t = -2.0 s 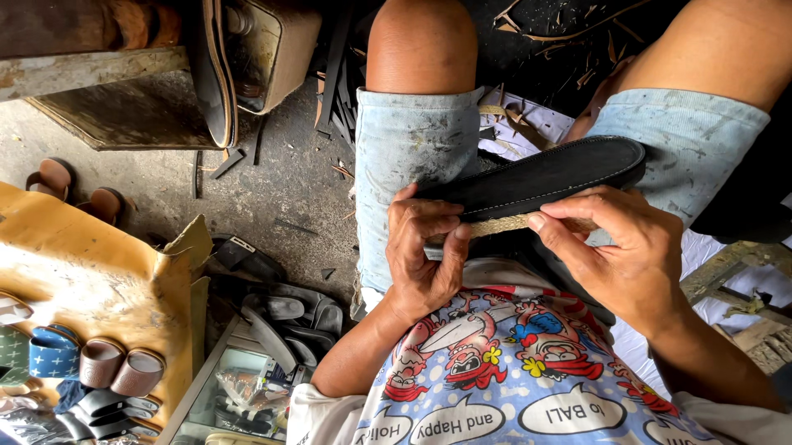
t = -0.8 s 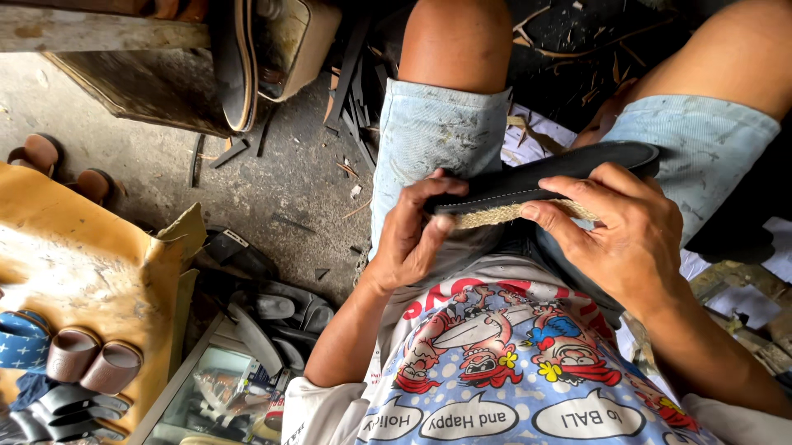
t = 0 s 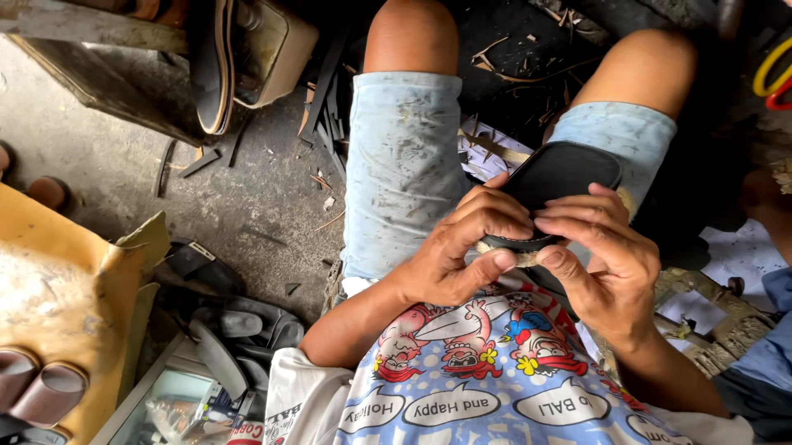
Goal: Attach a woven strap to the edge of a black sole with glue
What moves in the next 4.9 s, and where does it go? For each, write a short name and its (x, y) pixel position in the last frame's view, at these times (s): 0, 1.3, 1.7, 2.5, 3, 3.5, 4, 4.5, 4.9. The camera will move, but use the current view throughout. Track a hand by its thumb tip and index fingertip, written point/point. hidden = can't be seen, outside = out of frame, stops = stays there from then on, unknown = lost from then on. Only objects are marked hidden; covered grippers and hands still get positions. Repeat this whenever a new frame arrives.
black shoe sole: (551, 185) (504, 174) (503, 171) (501, 164) (507, 193) (510, 192) (506, 188) stops
woven beige strap: (525, 257) (516, 231) (513, 208) (507, 202) (501, 228) (540, 230) (538, 224) (538, 220) (540, 218)
left hand: (507, 258)/(525, 239) (486, 223)/(481, 212) (484, 215)/(480, 208) (487, 193)/(480, 175) (480, 224)/(478, 198) (500, 232)/(513, 220) (497, 226)/(510, 215) (497, 225)/(510, 213) (495, 224)/(524, 211)
right hand: (540, 252)/(537, 226) (532, 254)/(552, 229) (537, 206)/(554, 213) (530, 189)/(547, 202) (532, 227)/(551, 239) (555, 249)/(571, 248) (575, 220)/(589, 231) (573, 212)/(587, 220) (561, 215)/(586, 201)

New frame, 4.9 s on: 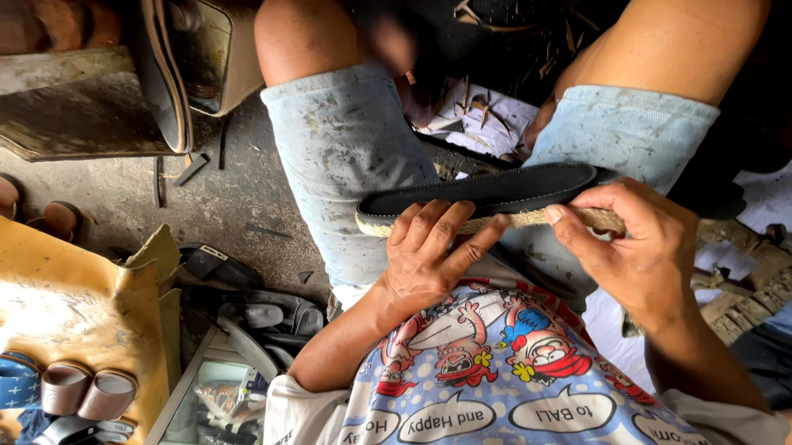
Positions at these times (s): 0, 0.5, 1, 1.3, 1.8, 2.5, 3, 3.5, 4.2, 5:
black shoe sole: (480, 193) (476, 190) (497, 199) (519, 210) (528, 203) (517, 203) (521, 201) (505, 205) (502, 213) (547, 201)
woven beige strap: (526, 219) (493, 228) (550, 235) (584, 271) (587, 265) (561, 256) (564, 252) (541, 249) (585, 262) (589, 260)
left hand: (473, 236)/(504, 219) (464, 229)/(455, 207) (487, 233)/(500, 211) (504, 251)/(517, 227) (540, 262)/(541, 219) (531, 255)/(534, 227) (533, 251)/(535, 225) (516, 256)/(515, 224) (585, 300)/(573, 235) (564, 265)/(563, 234)
right hand: (550, 215)/(577, 196) (519, 220)/(535, 204) (611, 249)/(613, 213) (638, 354)/(668, 266) (584, 277)/(605, 274) (590, 253)/(605, 274) (590, 245)/(606, 267) (566, 245)/(572, 222) (597, 268)/(635, 227) (622, 259)/(635, 267)

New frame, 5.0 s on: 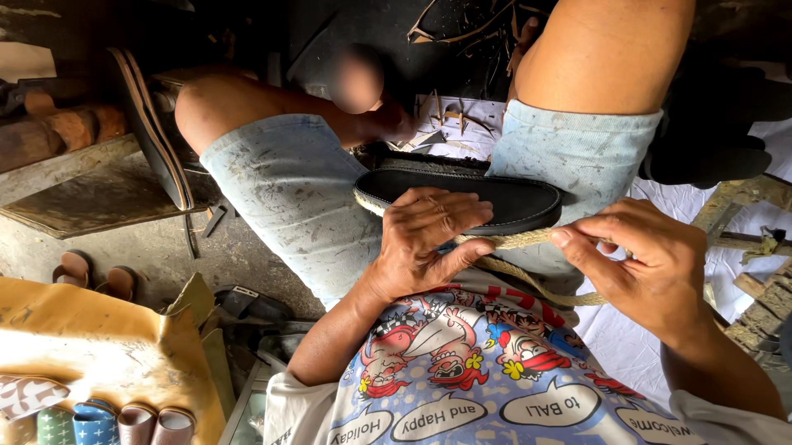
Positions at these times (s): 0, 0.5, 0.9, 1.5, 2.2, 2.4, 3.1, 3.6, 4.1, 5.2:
black shoe sole: (464, 189) (471, 187) (461, 183) (435, 185) (403, 245) (404, 241) (402, 222) (496, 199) (459, 197) (462, 219)
woven beige strap: (526, 239) (522, 235) (530, 233) (512, 237) (471, 300) (471, 294) (471, 276) (549, 221) (536, 271) (494, 259)
left hand: (490, 247)/(488, 217) (489, 242)/(487, 214) (519, 242)/(514, 209) (512, 250)/(519, 204) (418, 310)/(439, 279) (419, 308)/(439, 276) (445, 312)/(436, 243) (471, 232)/(485, 202) (533, 237)/(532, 207) (426, 265)/(427, 249)
right hand: (555, 232)/(571, 238) (551, 222)/(564, 229) (547, 219)/(559, 229) (537, 232)/(551, 229) (502, 297)/(520, 289) (501, 283)/(515, 278) (507, 254)/(518, 252) (601, 180)/(609, 145) (533, 219)/(533, 198) (515, 244)/(537, 189)

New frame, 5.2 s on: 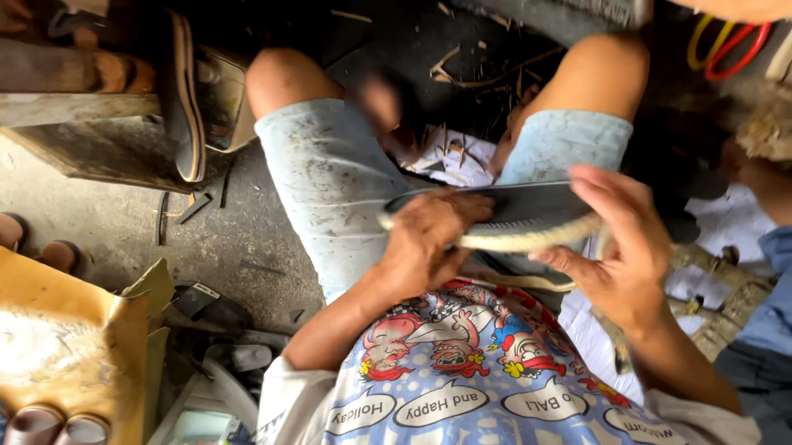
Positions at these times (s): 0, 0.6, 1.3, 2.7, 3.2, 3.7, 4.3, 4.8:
black shoe sole: (507, 204) (457, 202) (448, 209) (467, 203) (460, 200) (458, 201) stops
woven beige strap: (532, 241) (500, 254) (488, 270) (502, 286) (512, 252) (503, 259) stops
left hand: (471, 240)/(469, 228) (472, 266)/(483, 234) (474, 284)/(468, 239) (488, 277)/(499, 227) (483, 268)/(492, 229) (477, 265)/(480, 225) (471, 266)/(467, 244) (470, 270)/(464, 243)
right hand: (550, 232)/(577, 184) (514, 230)/(501, 224) (502, 283)/(511, 267) (513, 296)/(538, 295) (534, 236)/(558, 240) (528, 253)/(555, 248) (522, 238)/(541, 233) (520, 239)/(540, 233)

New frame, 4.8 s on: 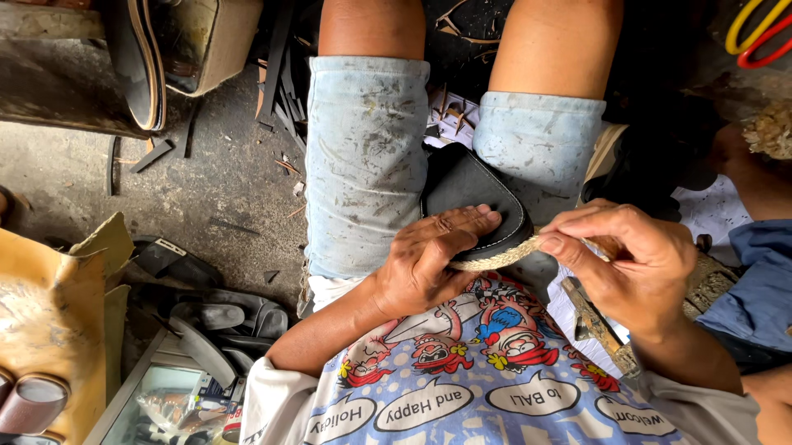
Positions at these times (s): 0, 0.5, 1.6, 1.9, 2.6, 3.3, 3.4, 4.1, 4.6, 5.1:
black shoe sole: (470, 190) (471, 189) (486, 211) (470, 157) (533, 229) (455, 124) (454, 113) (577, 144) (592, 193) (527, 179)
woven beige strap: (517, 253) (514, 255) (545, 153) (537, 81) (558, 252) (467, 142) (463, 127) (590, 184) (527, 253) (485, 273)
left hand: (481, 268)/(477, 237) (479, 270)/(475, 241) (530, 197)/(522, 132) (501, 102)/(500, 59) (457, 253)/(477, 230) (363, 206)/(340, 132) (336, 178)/(338, 134) (430, 213)/(439, 151) (512, 259)/(533, 223) (450, 253)/(462, 217)
right hand: (540, 237)/(565, 233) (538, 231)/(560, 228) (573, 153)/(567, 188) (541, 81)/(539, 112) (628, 203)/(586, 203) (589, 88)/(541, 82) (589, 77)/(543, 72) (731, 156)/(663, 127) (551, 262)/(553, 229) (502, 306)/(510, 278)

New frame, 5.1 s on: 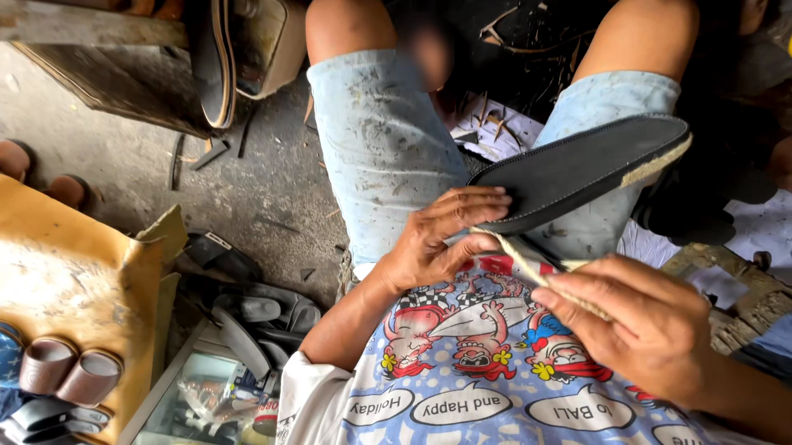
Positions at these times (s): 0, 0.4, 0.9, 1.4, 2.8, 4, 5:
black shoe sole: (569, 173) (561, 168) (561, 168) (540, 195) (582, 211) (585, 208) (544, 179)
woven beige strap: (526, 263) (522, 227) (525, 226) (511, 268) (601, 269) (570, 281) (497, 236)
left hand: (490, 244)/(503, 210) (483, 235)/(494, 205) (482, 243)/(498, 207) (474, 268)/(480, 231) (543, 284)/(566, 236) (539, 288)/(547, 239) (471, 241)/(476, 220)
right hand: (542, 296)/(551, 268) (553, 223)/(565, 225) (558, 227)/(568, 230) (547, 290)/(551, 277) (636, 261)/(643, 236) (596, 290)/(594, 287) (519, 234)/(530, 233)

